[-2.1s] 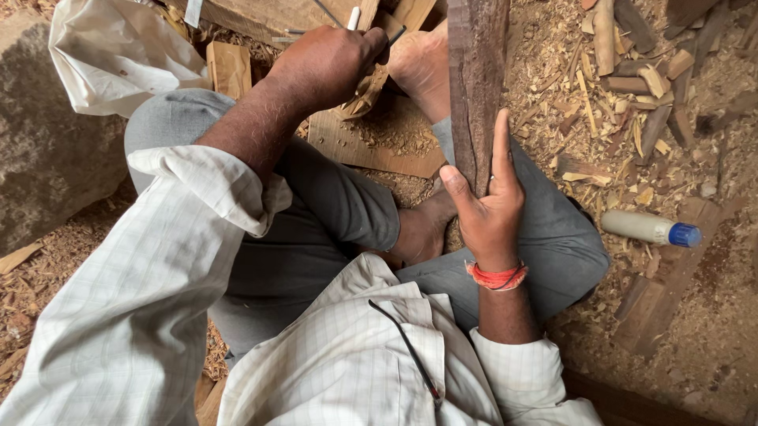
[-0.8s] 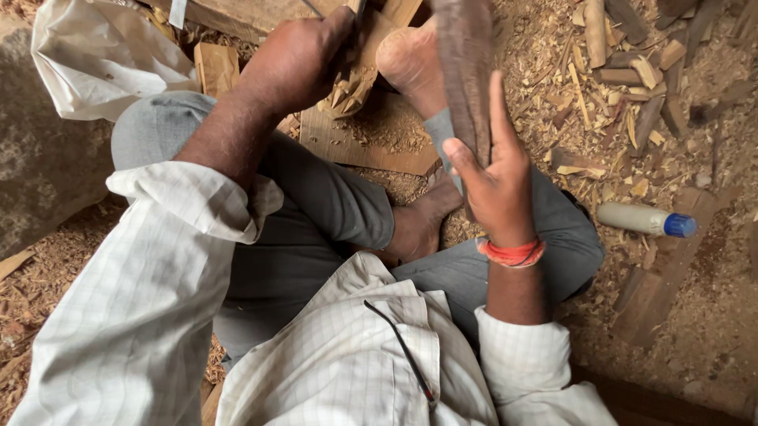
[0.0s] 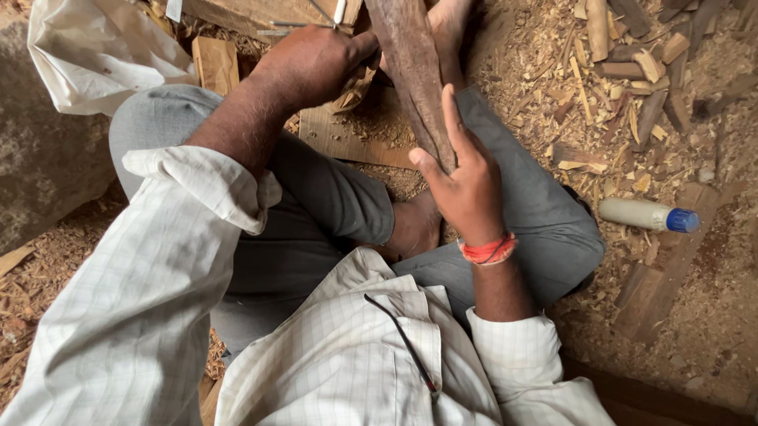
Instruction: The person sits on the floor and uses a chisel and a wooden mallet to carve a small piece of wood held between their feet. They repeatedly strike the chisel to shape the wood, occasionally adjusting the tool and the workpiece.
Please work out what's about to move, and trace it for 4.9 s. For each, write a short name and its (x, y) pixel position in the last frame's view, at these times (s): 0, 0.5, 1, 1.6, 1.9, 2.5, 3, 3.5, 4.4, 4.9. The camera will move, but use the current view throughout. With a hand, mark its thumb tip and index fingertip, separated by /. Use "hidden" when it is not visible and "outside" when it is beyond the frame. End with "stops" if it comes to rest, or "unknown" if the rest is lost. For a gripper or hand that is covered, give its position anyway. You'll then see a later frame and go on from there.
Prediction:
dark wooden mallet stick: (412, 65) (479, 87) (475, 88) (393, 59) (377, 49) (498, 108) (485, 65) (504, 33) (429, 49) (516, 116)
thin dark metal chisel: (320, 35) (299, 36) (324, 31) (348, 25) (360, 23) (384, 17) (381, 32) (377, 26) (371, 32) (302, 4)
left hand: (360, 69)/(366, 45) (326, 47)/(313, 32) (338, 49)/(326, 26) (354, 62)/(341, 38) (349, 73)/(336, 41) (361, 34)/(372, 31) (359, 46)/(368, 37) (356, 44)/(365, 21) (351, 44)/(357, 43) (309, 10)/(303, 1)
right hand: (417, 149)/(468, 90) (454, 147)/(501, 95) (450, 153)/(503, 90) (413, 121)/(428, 39) (400, 121)/(417, 38) (476, 165)/(510, 121) (463, 148)/(502, 96) (461, 132)/(521, 72) (433, 120)/(481, 49) (491, 151)/(531, 120)

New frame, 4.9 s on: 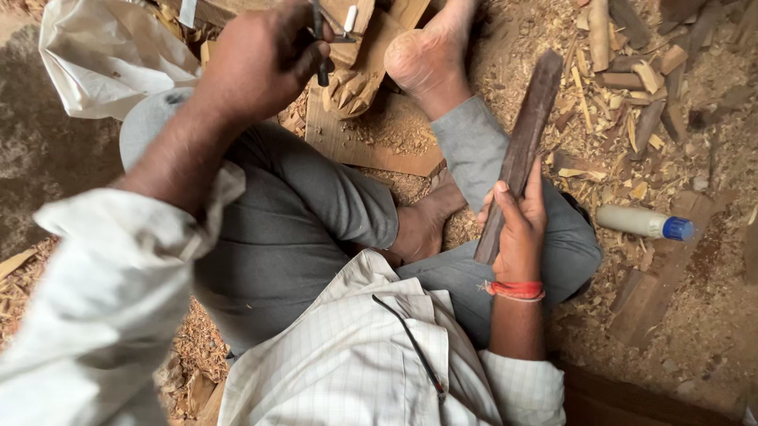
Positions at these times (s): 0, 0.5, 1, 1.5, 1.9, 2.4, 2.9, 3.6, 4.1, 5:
dark wooden mallet stick: (521, 151) (525, 197) (531, 241) (519, 211) (513, 149) (497, 99) (434, 92) (489, 102) (480, 94) (492, 119)
thin dark metal chisel: (319, 35) (250, 67) (259, 96) (343, 80) (383, 62) (376, 65) (377, 67) (381, 62) (385, 61) (393, 78)
left hand: (325, 42)/(319, 32) (274, 70)/(266, 56) (291, 99)/(283, 75) (355, 96)/(351, 77) (365, 83)/(370, 71) (370, 80)/(370, 61) (363, 89)/(376, 65) (369, 83)/(371, 58) (367, 81)/(370, 65) (376, 87)/(376, 74)
right hand: (497, 185)/(535, 154) (482, 232)/(524, 192) (486, 281)/(524, 230) (476, 254)/(518, 207) (472, 214)/(519, 166) (463, 165)/(519, 101) (430, 150)/(462, 70) (469, 156)/(519, 95) (458, 143)/(518, 81) (461, 174)/(521, 126)

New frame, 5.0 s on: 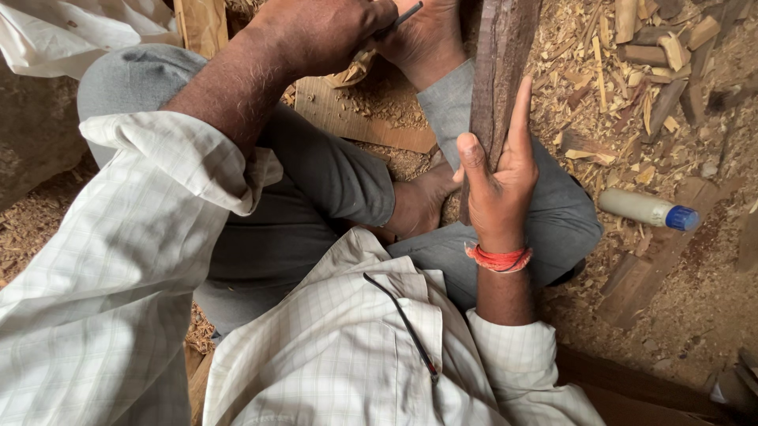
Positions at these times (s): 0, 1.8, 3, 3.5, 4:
dark wooden mallet stick: (500, 77) (498, 79) (433, 67) (485, 69) (515, 126)
left hand: (373, 36)/(373, 21) (367, 23)/(357, 22) unknown
right hand: (462, 136)/(529, 87) (448, 147)/(504, 109) (426, 92)/(484, 19) (455, 109)/(512, 48) (494, 159)/(518, 122)

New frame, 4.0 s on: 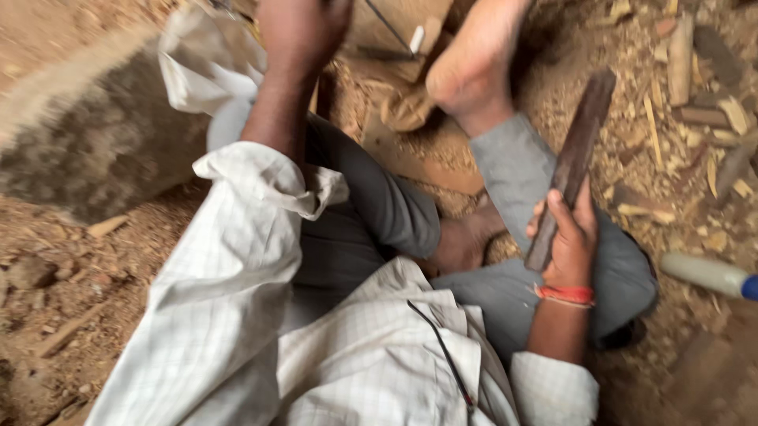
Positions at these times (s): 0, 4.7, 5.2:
dark wooden mallet stick: (573, 163) (559, 134) (526, 141)
right hand: (549, 193)/(577, 161) (516, 168)/(597, 100) (512, 176)/(576, 107)

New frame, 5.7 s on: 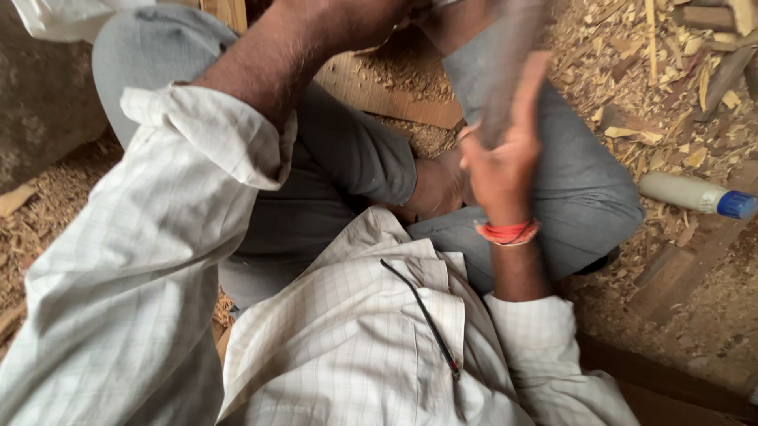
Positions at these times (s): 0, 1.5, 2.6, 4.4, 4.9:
dark wooden mallet stick: (509, 65) (509, 68) outside (571, 129) (583, 181)
right hand: (476, 135)/(551, 59) (465, 149)/(534, 78) outside (532, 165)/(553, 132) (543, 205)/(563, 174)

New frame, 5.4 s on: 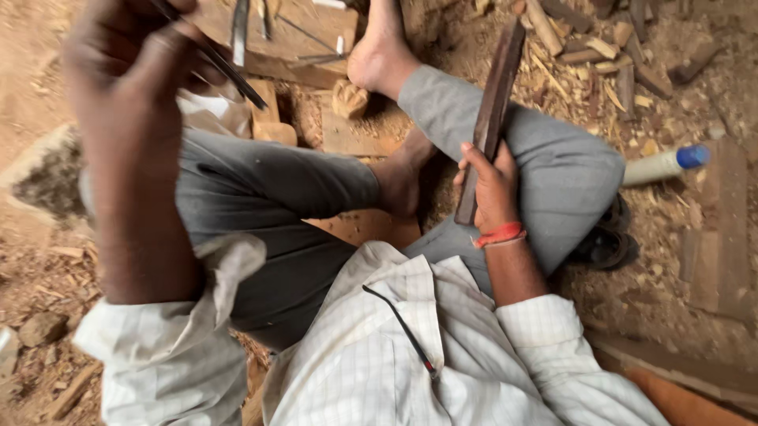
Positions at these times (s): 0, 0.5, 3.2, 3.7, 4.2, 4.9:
dark wooden mallet stick: (491, 118) (474, 109) (440, 37) (439, 39) (463, 45) (467, 71)
thin dark metal chisel: (207, 50) (180, 17) hidden hidden hidden outside
left hand: (174, 31)/(177, 14) (172, 10)/(173, 17) unknown
right hand: (464, 148)/(471, 142) (450, 125)/(458, 118) (454, 49)/(437, 54) (451, 55)/(433, 55) (480, 65)/(454, 65) (488, 82)/(453, 82)

